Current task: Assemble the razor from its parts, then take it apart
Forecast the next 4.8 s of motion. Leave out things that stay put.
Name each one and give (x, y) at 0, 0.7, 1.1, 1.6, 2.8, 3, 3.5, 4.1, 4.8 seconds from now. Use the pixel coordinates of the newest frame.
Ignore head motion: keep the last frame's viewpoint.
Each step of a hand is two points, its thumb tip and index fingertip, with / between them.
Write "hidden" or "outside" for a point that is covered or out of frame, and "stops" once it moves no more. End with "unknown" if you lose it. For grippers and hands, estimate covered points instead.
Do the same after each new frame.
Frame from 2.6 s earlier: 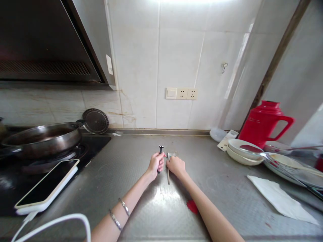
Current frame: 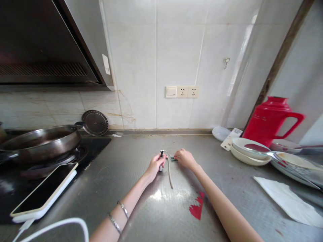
green and black razor cartridge: (173, 157) (173, 157) (174, 152) (172, 153) (164, 149) (165, 149) (165, 149) (166, 149) (161, 146)
right hand: (175, 157)/(175, 159) (176, 156)/(175, 159) (177, 152)/(175, 155) (176, 154)/(171, 155) (170, 149)/(165, 150) (170, 149)/(165, 150) (170, 149)/(165, 150) (171, 149)/(166, 151) (174, 143)/(170, 145)

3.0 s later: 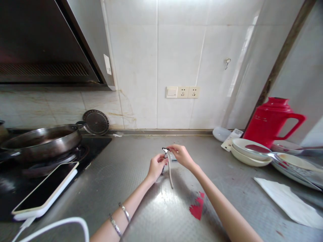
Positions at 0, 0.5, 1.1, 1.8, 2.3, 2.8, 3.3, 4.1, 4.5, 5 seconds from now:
black and silver razor handle: (165, 159) (164, 160) (166, 161) (162, 160) (161, 159) (163, 160) (165, 167) stops
green and black razor cartridge: (166, 149) (165, 149) (166, 149) (162, 146) (159, 144) (163, 147) (163, 157) stops
left hand: (169, 159)/(168, 158) (169, 159)/(168, 159) (171, 159)/(169, 159) (163, 154)/(165, 153) (160, 152)/(162, 151) (158, 154)/(158, 151) (153, 153)/(155, 151) (155, 159)/(158, 159) stops
right hand: (171, 149)/(166, 150) (171, 149)/(166, 150) (171, 149)/(166, 151) (174, 143)/(170, 145) (163, 159)/(166, 166) (164, 162)/(167, 168) (166, 166)/(168, 171) (175, 153)/(176, 159) (178, 151)/(179, 157) (174, 153)/(173, 155)

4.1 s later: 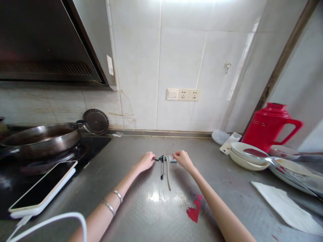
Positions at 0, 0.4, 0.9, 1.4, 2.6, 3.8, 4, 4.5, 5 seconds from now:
black and silver razor handle: (163, 169) (163, 169) (163, 169) (163, 169) (163, 169) (163, 169) (162, 170) (179, 159) (208, 169)
green and black razor cartridge: (161, 158) (161, 158) (161, 158) (161, 158) (161, 158) (161, 158) (161, 158) (176, 149) (201, 158)
green and black razor cartridge: (156, 160) (156, 159) (157, 158) (162, 157) (173, 159) hidden hidden (174, 159) (174, 159)
left hand: (154, 160)/(157, 160) (154, 159)/(156, 161) (155, 159)/(156, 160) (158, 159)/(159, 159) (158, 159)/(161, 155) (151, 150)/(150, 156) (150, 150)/(150, 157) (157, 157)/(155, 164) (170, 173)/(165, 176)
right hand: (173, 154)/(174, 161) (177, 153)/(178, 158) (173, 154)/(172, 156) (166, 160)/(165, 158) (177, 159)/(176, 159) (161, 167)/(164, 166) (162, 170)/(163, 165) (179, 159)/(182, 164) (207, 168)/(210, 172)

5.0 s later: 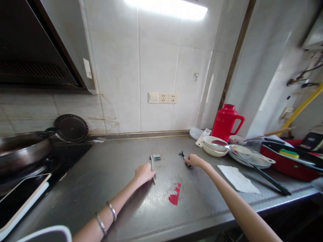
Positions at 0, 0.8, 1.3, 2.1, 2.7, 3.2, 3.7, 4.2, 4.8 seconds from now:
white toothbrush: (153, 168) (167, 158) (181, 158) (194, 162) stops
clear plastic cartridge case: (157, 157) (157, 157) (157, 157) (157, 157) (157, 156) (164, 157) (174, 162) (196, 156) (196, 158)
left hand: (154, 170)/(150, 174) (165, 165)/(163, 167) (174, 164)/(169, 165) (156, 161)/(156, 152) (156, 160)/(155, 152) (163, 162)/(163, 151) (175, 168)/(174, 154) (143, 158)/(142, 155) (135, 156)/(134, 155)
right hand: (186, 161)/(188, 164) (169, 154)/(172, 162) (181, 154)/(183, 160) (191, 160)/(194, 163) (191, 160)/(193, 163) (185, 155)/(185, 153) (177, 169)/(172, 158) (199, 159)/(195, 151) (199, 161)/(194, 152)

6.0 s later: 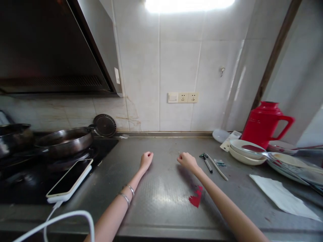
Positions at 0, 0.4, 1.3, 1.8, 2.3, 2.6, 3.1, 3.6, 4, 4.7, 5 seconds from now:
black and silver razor handle: (207, 164) (207, 164) (207, 164) (207, 164) (208, 165) (207, 164) (184, 155) (170, 155) (168, 156) (159, 155) (159, 156)
green and black razor cartridge: (202, 155) (202, 155) (202, 155) (202, 155) (202, 155) (201, 154) (181, 147) (167, 148) (166, 148) (158, 149) (158, 150)
left hand: (152, 154)/(151, 159) (156, 159)/(156, 162) (156, 159)/(156, 162) (156, 159)/(156, 162) (156, 159)/(156, 162) (156, 159)/(156, 162) (167, 160)/(165, 164) (175, 164)/(170, 167) (171, 163)/(169, 167) (159, 161)/(159, 164) (160, 162)/(158, 164)
right hand: (181, 159)/(182, 162) (178, 160)/(179, 164) (181, 156)/(183, 162) (207, 158)/(210, 158) (208, 162)/(209, 160) (205, 161)/(207, 160) (184, 154)/(186, 157) (170, 156)/(171, 157) (168, 156)/(169, 158) (214, 162)/(216, 164) (215, 164)/(218, 166)

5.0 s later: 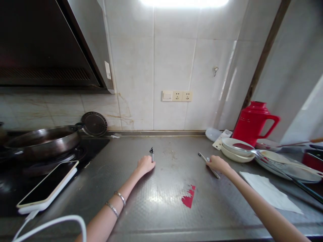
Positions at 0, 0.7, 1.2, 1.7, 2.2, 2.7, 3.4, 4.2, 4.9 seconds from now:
white toothbrush: (209, 165) (203, 162) (168, 159) (160, 159) (164, 160) stops
clear plastic cartridge case: (213, 161) (213, 161) (213, 161) (213, 161) (213, 161) (213, 161) (211, 160) (175, 157) (167, 154)
left hand: (153, 163)/(151, 165) (151, 153)/(149, 159) (148, 152)/(148, 157) (148, 153)/(148, 157) (148, 153)/(148, 158) (148, 153)/(148, 158) (150, 152)/(148, 157) (175, 165)/(173, 154) (167, 158)/(166, 152)
right hand: (207, 163)/(211, 164) (201, 159)/(203, 161) (168, 156)/(169, 155) (160, 156)/(162, 155) (198, 159)/(196, 152) (217, 165)/(213, 155) (215, 163)/(210, 153) (178, 163)/(175, 151) (182, 163)/(181, 151)

